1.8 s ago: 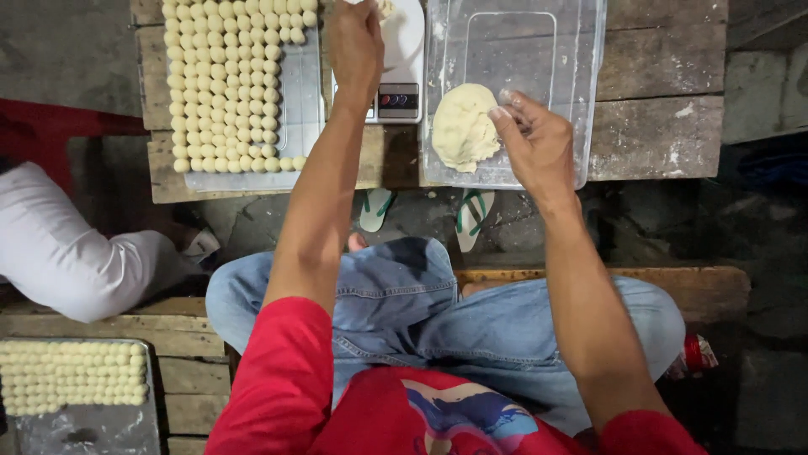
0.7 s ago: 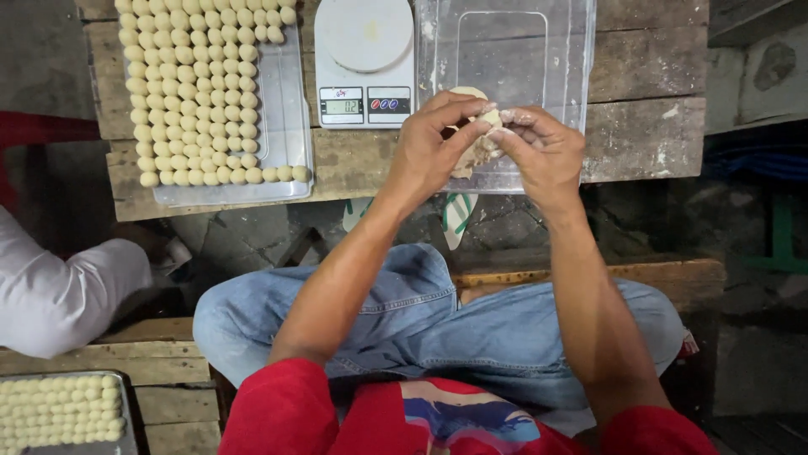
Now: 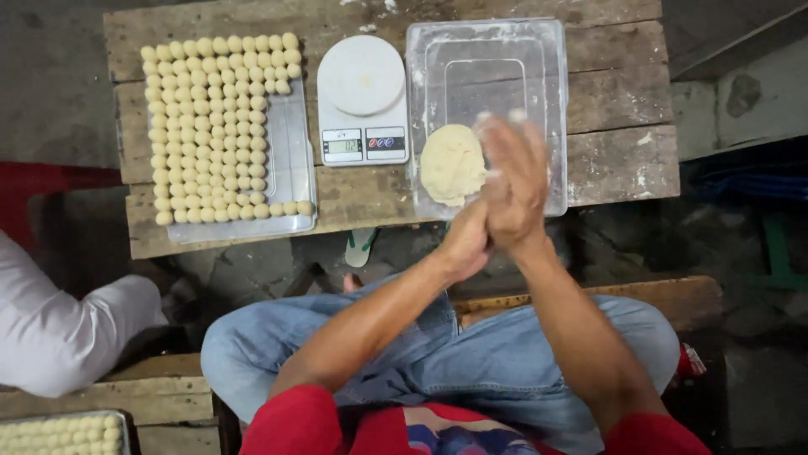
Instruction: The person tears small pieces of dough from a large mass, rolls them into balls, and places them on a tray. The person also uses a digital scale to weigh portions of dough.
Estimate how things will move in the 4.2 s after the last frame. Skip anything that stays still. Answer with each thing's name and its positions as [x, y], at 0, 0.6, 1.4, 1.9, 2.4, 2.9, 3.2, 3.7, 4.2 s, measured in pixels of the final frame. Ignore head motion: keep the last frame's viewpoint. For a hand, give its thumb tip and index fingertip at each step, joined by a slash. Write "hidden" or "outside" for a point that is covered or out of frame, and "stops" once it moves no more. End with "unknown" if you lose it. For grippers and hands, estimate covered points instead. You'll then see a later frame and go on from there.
small dough ball: hidden hidden hidden hidden hidden hidden [484, 175] [383, 102] [288, 73]
left hand: [495, 204]/[511, 200] [459, 212]/[469, 161] [441, 170]/[468, 154] [489, 182]/[494, 162] [474, 189]/[497, 155] [459, 222]/[456, 177] [476, 168]/[502, 156] [396, 108]/[389, 95] [288, 81]/[286, 68]
right hand: [477, 176]/[484, 134] [459, 200]/[473, 138] [439, 232]/[482, 139] [467, 216]/[479, 122] [478, 200]/[491, 128] [459, 177]/[487, 111] [542, 142]/[557, 96] [563, 133]/[567, 101] [558, 126]/[561, 96]

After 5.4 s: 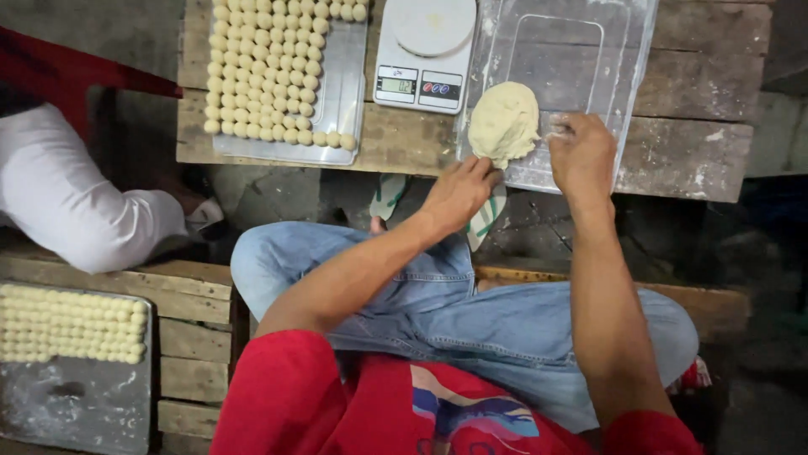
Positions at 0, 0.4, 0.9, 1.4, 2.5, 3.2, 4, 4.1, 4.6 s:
small ragged dough piece: hidden hidden hidden hidden [556, 103] [444, 69] [432, 19] stops
left hand: [490, 186]/[494, 178] [485, 175]/[485, 176] [487, 178]/[487, 175] [478, 182]/[492, 172] [486, 176]/[490, 174] [444, 73]/[441, 58] [468, 238]/[462, 238] [473, 230]/[468, 232] [483, 200]/[491, 181]
right hand: [547, 138]/[556, 121] [513, 144]/[533, 113] [520, 142]/[535, 119] [530, 125]/[539, 111] [591, 100]/[585, 89] [570, 103]/[557, 92] [534, 144]/[543, 132] [546, 144]/[553, 132] [531, 151]/[546, 137]

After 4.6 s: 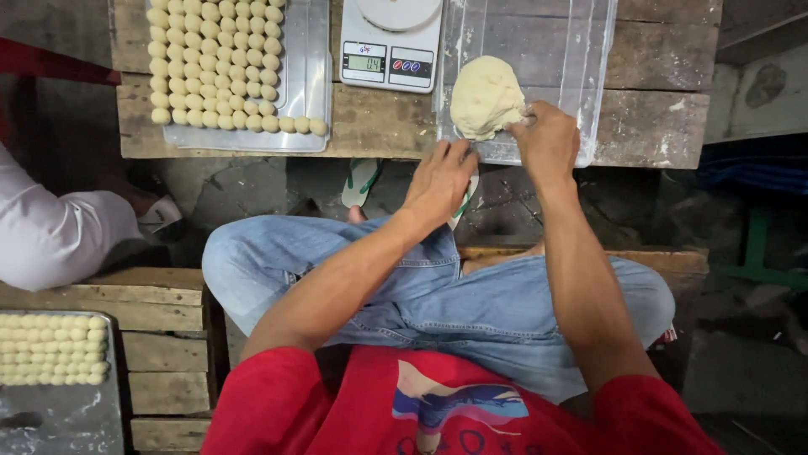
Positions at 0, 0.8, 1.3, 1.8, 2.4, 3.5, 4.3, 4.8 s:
large dough mass: [487, 97] [489, 98] [489, 98] [489, 98] [491, 101] [501, 31] [505, 76] [515, 52]
left hand: [466, 181]/[473, 162] [479, 164]/[470, 145] [433, 70]/[429, 61] [397, 2]/outside [475, 195]/[487, 169] [476, 183]/[495, 150] [480, 188]/[494, 160] [490, 168]/[501, 134]
right hand: [510, 129]/[524, 114] [522, 103]/[522, 95] [522, 94]/[501, 105] [500, 104]/[506, 93] [450, 135]/[471, 86] outside [446, 99]/[485, 49] unknown

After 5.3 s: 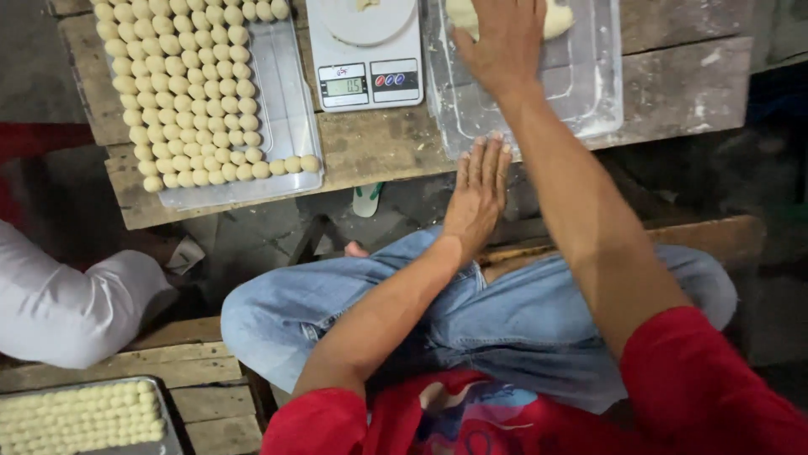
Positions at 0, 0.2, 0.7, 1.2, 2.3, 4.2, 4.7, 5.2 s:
large dough mass: [509, 15] [518, 35] [553, 72] [543, 87] [507, 29] hidden hidden [496, 24]
clear plastic lid: [524, 61] [524, 61] [559, 84] [516, 71] [507, 62] stops
left hand: [491, 187]/[507, 152] [492, 186]/[505, 153] [498, 180]/[502, 160] [488, 166]/[492, 158] [499, 168]/[492, 165] [488, 167]/[489, 169] [494, 171]/[492, 171] [487, 169]/[488, 169]
right hand: [463, 31]/outside [510, 36]/[537, 4] [560, 63]/[587, 28] [574, 89]/[598, 54] [463, 5]/outside unknown

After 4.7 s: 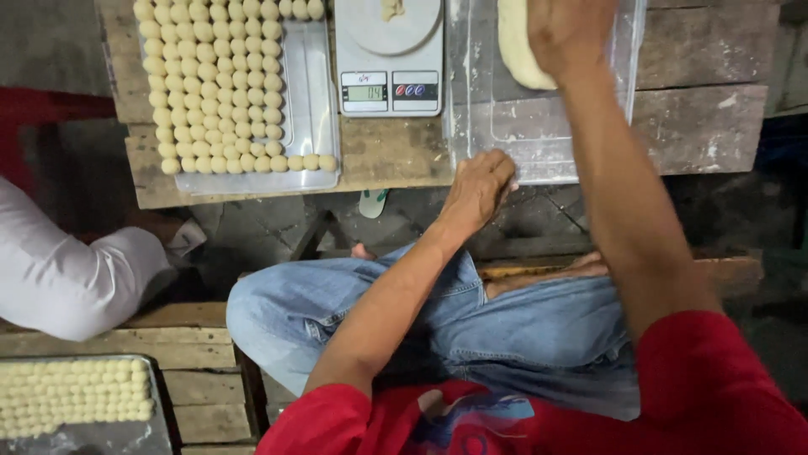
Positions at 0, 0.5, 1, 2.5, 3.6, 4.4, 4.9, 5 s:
large dough mass: hidden [531, 39] [530, 58] [524, 29] [532, 42] [530, 32] stops

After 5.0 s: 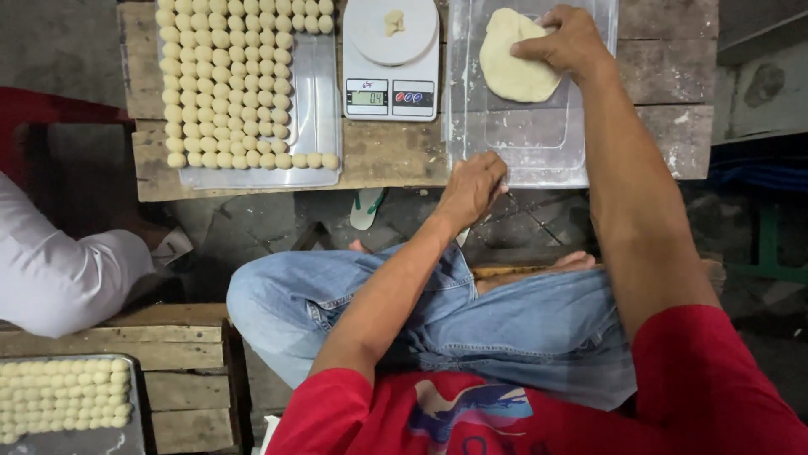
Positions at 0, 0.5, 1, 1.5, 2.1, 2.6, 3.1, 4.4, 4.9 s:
large dough mass: [520, 56] [520, 60] [567, 76] [529, 84] [525, 81] [531, 96] [547, 149] [539, 44] [507, 140]
clear plastic lid: [532, 80] [532, 80] [532, 80] [532, 80] [532, 80] [532, 80] [532, 80] [555, 60] [566, 81]
left hand: [512, 182]/[498, 185] [514, 184]/[497, 185] [501, 184]/[499, 182] [506, 186]/[500, 181] [502, 185]/[503, 182] [502, 182]/[497, 183] [482, 142]/[458, 139] [492, 176]/[501, 151] [509, 188]/[516, 176]
right hand: [513, 51]/[537, 27] [507, 72]/[522, 52] [571, 80]/[589, 49] [576, 96]/[587, 65] [503, 75]/[542, 19] [533, 101]/[573, 68] [545, 154]/[550, 135] [522, 90]/[530, 57] [544, 112]/[526, 91]

